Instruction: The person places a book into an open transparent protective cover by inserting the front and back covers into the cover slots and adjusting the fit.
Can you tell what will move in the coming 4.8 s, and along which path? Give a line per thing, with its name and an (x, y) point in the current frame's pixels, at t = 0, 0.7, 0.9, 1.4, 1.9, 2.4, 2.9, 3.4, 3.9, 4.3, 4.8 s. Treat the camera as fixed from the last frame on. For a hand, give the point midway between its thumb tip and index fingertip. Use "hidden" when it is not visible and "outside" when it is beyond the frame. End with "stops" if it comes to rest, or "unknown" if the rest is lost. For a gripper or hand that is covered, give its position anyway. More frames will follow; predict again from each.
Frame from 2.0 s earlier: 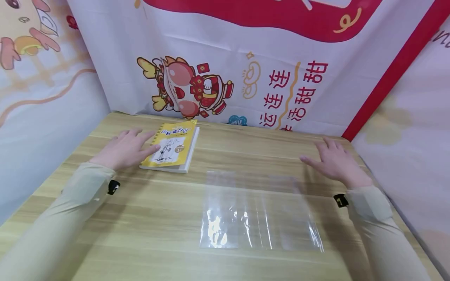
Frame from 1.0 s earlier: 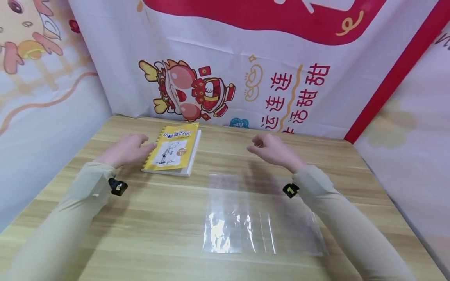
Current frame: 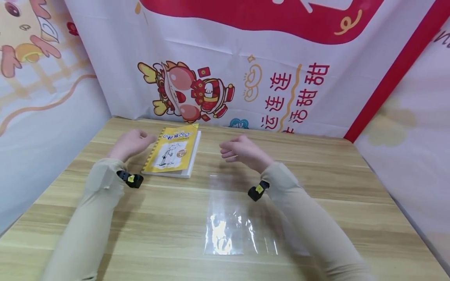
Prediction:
left hand: (151, 137) (151, 146) (150, 148) (153, 152) (153, 155) (153, 154) (156, 153) (160, 152) stops
right hand: (217, 146) (202, 150) (201, 150) (200, 151) (197, 152) (194, 151) (194, 148) (194, 148) (190, 150) (187, 151) (186, 153)

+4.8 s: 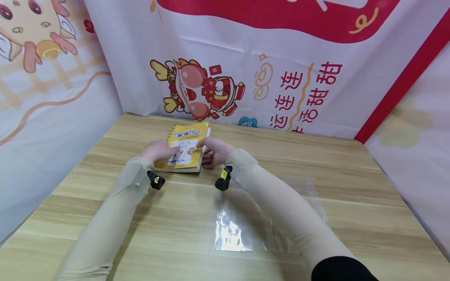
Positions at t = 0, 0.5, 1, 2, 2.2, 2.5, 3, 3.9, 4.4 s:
yellow paperback book: (184, 148) (184, 148) (184, 148) (188, 147) (191, 145) (196, 145) (202, 145) (208, 144) (209, 143)
left hand: (171, 150) (170, 152) (170, 150) (168, 149) (170, 149) (174, 146) (181, 146) (186, 144) (187, 141)
right hand: (197, 150) (196, 152) (196, 150) (201, 147) (204, 146) (209, 147) (215, 146) (221, 145) (224, 144)

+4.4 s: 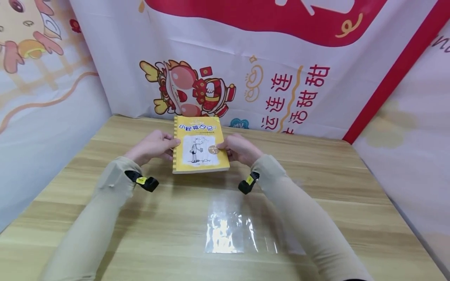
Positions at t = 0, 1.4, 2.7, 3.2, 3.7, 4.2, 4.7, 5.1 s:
yellow paperback book: (200, 144) (223, 149) (247, 168) (255, 175) (267, 182) (283, 190) (289, 204) (289, 210)
left hand: (178, 143) (197, 147) (221, 167) (228, 174) (240, 181) (256, 189) (261, 204) (262, 209)
right hand: (215, 145) (236, 149) (260, 166) (267, 173) (277, 180) (294, 183) (299, 193) (298, 197)

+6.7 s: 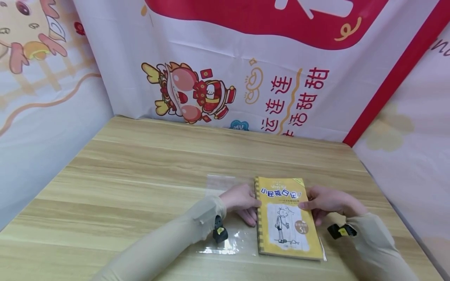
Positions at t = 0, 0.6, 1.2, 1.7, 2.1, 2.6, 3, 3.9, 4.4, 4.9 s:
right hand: (293, 205) (293, 205) (293, 206) (293, 205) (292, 205) (296, 207) (298, 204) (302, 200) (302, 196) (301, 192)

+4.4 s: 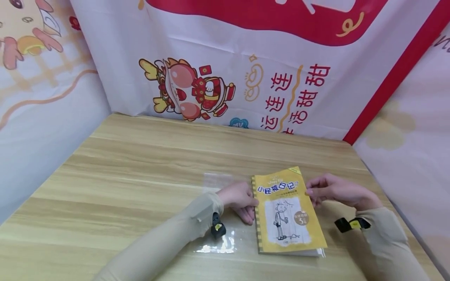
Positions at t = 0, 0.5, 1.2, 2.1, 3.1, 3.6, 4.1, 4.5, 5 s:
left hand: (254, 207) (254, 207) (255, 207) (254, 207) (255, 211) (252, 206) (230, 212) unknown
right hand: (302, 195) (301, 191) (300, 193) (284, 185) (276, 190) (274, 193) (273, 186) (269, 184) (264, 179)

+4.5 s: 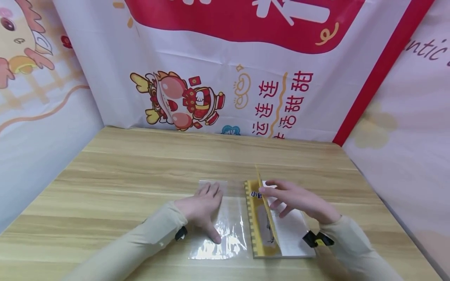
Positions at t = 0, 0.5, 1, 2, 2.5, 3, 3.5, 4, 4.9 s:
yellow paperback book: (276, 218) (275, 217) (274, 217) (269, 217) (260, 216) stops
right hand: (260, 187) (254, 182) (247, 186) (240, 194) (238, 204) (239, 199) (241, 200) (241, 200) (238, 198)

